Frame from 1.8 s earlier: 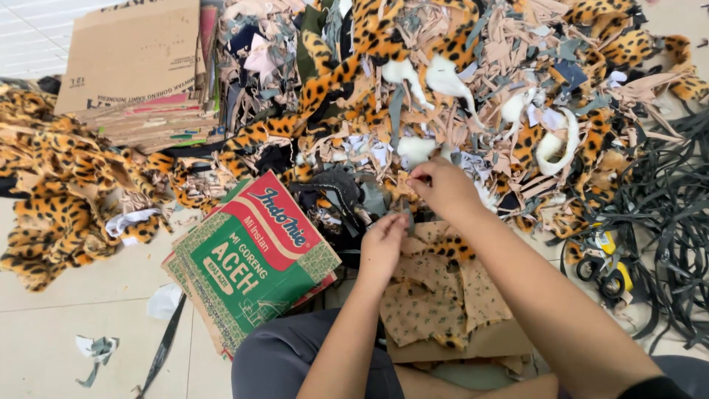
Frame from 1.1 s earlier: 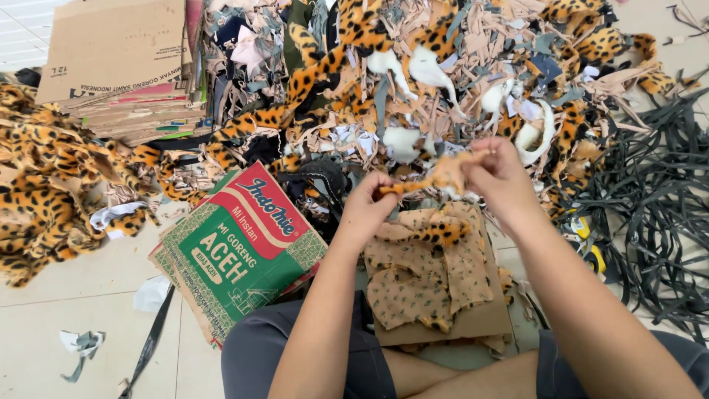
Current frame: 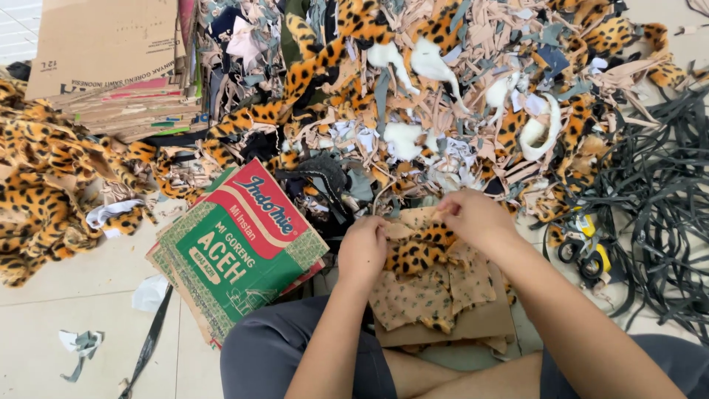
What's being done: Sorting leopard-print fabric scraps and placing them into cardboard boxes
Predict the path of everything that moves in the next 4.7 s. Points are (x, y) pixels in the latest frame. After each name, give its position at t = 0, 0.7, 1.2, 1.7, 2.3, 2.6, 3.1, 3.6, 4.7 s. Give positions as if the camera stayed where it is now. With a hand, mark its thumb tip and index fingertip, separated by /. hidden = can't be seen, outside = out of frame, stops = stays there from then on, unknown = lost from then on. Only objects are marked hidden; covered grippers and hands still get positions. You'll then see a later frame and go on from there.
white fluffy fabric scrap: (403, 140) (403, 140) (407, 127) (421, 268) (404, 276) stops
tangle of white fabric strips: hidden hidden hidden (397, 146) (397, 146) (397, 146) (414, 140) (482, 160) (439, 277)
left hand: (380, 229)/(386, 227) (354, 198)/(360, 190) (365, 193)/(369, 185) (418, 251)/(406, 240) (411, 240)/(410, 233) (409, 202)/(411, 197) (394, 210)/(400, 205) (406, 226)/(411, 216) (413, 298)/(413, 291)
right hand: (441, 222)/(437, 216) (406, 178)/(399, 173) (413, 141)/(420, 127) (436, 261)/(430, 245) (426, 220)/(421, 210) (402, 173)/(393, 128) (435, 150)/(431, 137) (532, 153)/(531, 137) (480, 290)/(479, 283)

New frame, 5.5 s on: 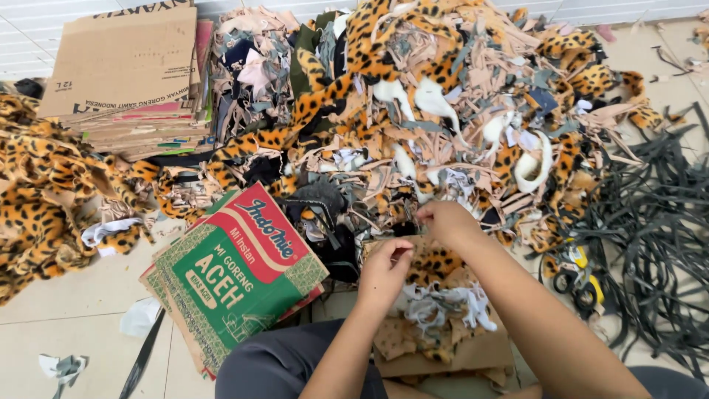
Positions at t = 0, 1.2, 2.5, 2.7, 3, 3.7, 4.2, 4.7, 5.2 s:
leopard-print fabric scrap: hidden (382, 216) (419, 276) (422, 277) (426, 273) (422, 278) stops
bunch of grey and beige scraps: hidden hidden hidden hidden hidden (399, 202) (488, 204) (427, 286) (397, 275)
left hand: (412, 254)/(413, 249) (392, 233)/(383, 194) (405, 284)/(397, 275) (401, 291)/(397, 265) (414, 292)/(413, 288) (375, 235)/(382, 232) (389, 249)/(394, 244) (399, 285)/(404, 267) (377, 268)/(382, 263)
right hand: (425, 225)/(418, 221) (407, 224)/(401, 206) (462, 293)/(470, 286) (460, 285)/(459, 279) (456, 284)/(453, 280) (405, 212)/(401, 196) (497, 210)/(492, 185) (433, 292)/(418, 268) (412, 283)/(410, 267)

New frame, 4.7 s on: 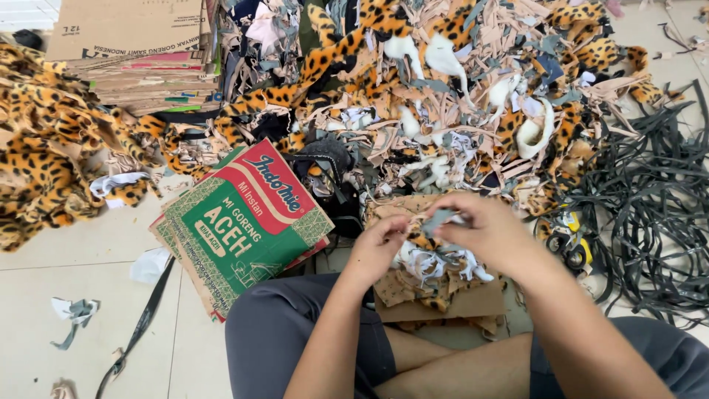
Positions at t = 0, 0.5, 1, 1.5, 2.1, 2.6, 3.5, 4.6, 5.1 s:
bunch of grey and beige scraps: (436, 222) (405, 229) (417, 234) stops
beige fabric piece: hidden hidden hidden (380, 142) (381, 140) (419, 188) (414, 208) stops
tangle of thin beige strips: hidden hidden hidden hidden hidden hidden hidden (386, 180) (457, 176)
left hand: (404, 236)/(410, 220) (383, 223)/(387, 220) (407, 234)/(412, 234) (369, 205)/(380, 198) (389, 207)/(397, 200) (423, 206)/(394, 172) (404, 214)/(408, 204) (365, 201)/(378, 192) (387, 211)/(394, 206)
right hand: (439, 234)/(426, 213) (415, 237)/(414, 224) (419, 225)/(429, 226) (405, 191)/(401, 192) (390, 153)/(381, 126) (444, 178)/(442, 172) (426, 216)/(419, 210) (393, 187)/(389, 173) (465, 177)/(468, 158)

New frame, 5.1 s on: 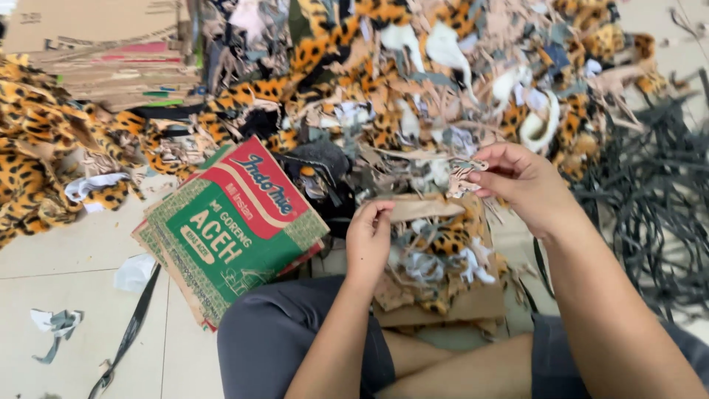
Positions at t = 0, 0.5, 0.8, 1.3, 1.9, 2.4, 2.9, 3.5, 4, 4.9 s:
tangle of thin beige strips: (462, 178) (482, 312) (493, 287) (445, 279) (459, 273) (457, 278) (449, 280) hidden hidden hidden
bunch of dark grey and beige scraps: hidden hidden hidden hidden hidden hidden hidden hidden (396, 183) (482, 127)
left hand: (385, 213)/(393, 207) (419, 211)/(415, 191) (445, 241)/(459, 241) (417, 280)/(417, 271) (422, 280)/(425, 270) (423, 281)/(424, 278) (432, 246)/(428, 224) (429, 250)/(419, 220) (424, 234)/(415, 217) (414, 225)/(413, 217)
right hand: (469, 179)/(473, 158) (483, 308)/(472, 294) (496, 281)/(487, 266) (455, 282)/(453, 264) (475, 274)/(469, 270) (472, 278)/(462, 274) (456, 239)/(458, 223) (431, 229)/(433, 205) (402, 196)/(399, 176) (487, 136)/(490, 127)

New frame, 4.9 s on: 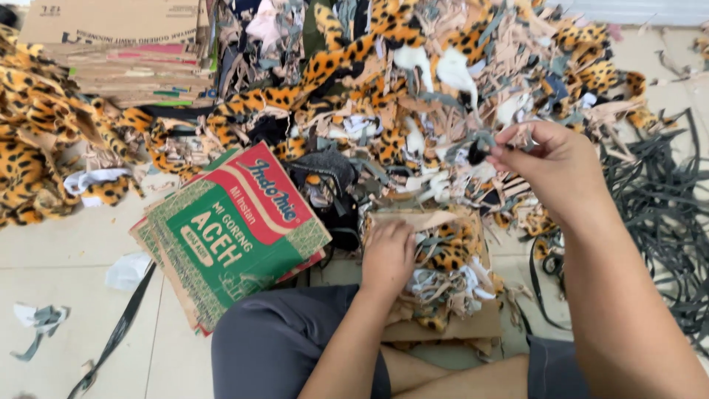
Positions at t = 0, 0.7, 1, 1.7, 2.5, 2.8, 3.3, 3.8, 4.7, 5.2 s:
bunch of dark grey and beige scraps: (487, 144) (410, 274) (418, 287) (426, 286) (426, 286) (426, 286) (426, 286) hidden hidden hidden
small orange fabric strip: hidden hidden hidden hidden (403, 187) (414, 190) (439, 198) (438, 271) (440, 292) (440, 285)
left hand: (415, 235)/(414, 228) (389, 265)/(391, 264) (405, 295)/(403, 298) (414, 245)/(412, 226) (414, 246)/(411, 235) (413, 246)/(410, 235) (406, 241)/(406, 228) (392, 249)/(397, 238) (434, 301)/(429, 296) (427, 248)/(426, 232)
right hand: (494, 152)/(497, 144) (419, 289)/(418, 263) (431, 316)/(432, 307) (414, 208)/(411, 203) (408, 178)/(409, 175) (398, 198)/(402, 193) (446, 220)/(447, 214) (460, 285)/(455, 265) (464, 290)/(457, 293) (411, 197)/(397, 179)

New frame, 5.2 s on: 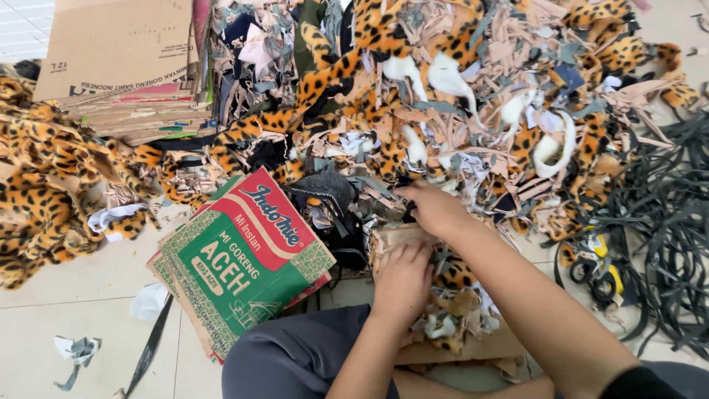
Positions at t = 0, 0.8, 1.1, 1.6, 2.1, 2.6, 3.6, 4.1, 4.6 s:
black scrap with beige strips: (409, 211) (449, 175) (468, 281) (451, 312) (447, 311) (453, 311) (450, 304) stops
narrow leopard-print strip: hidden hidden hidden hidden hidden hidden (436, 172) (459, 126) (474, 153)
left hand: (432, 266)/(431, 248) (409, 257)/(414, 240) (399, 268)/(408, 254) (440, 311)/(427, 301) (424, 297)/(428, 286) (434, 296)/(431, 287) (453, 273)/(443, 246) (436, 259)/(440, 247) (435, 262)/(440, 253)
right hand: (414, 210)/(398, 193) (470, 168)/(473, 150) (471, 271)/(468, 249) (463, 281)/(468, 271) (456, 296)/(453, 281) (464, 302)/(469, 298) (430, 183)/(434, 159) (484, 128)/(470, 126) (495, 140)/(482, 149)

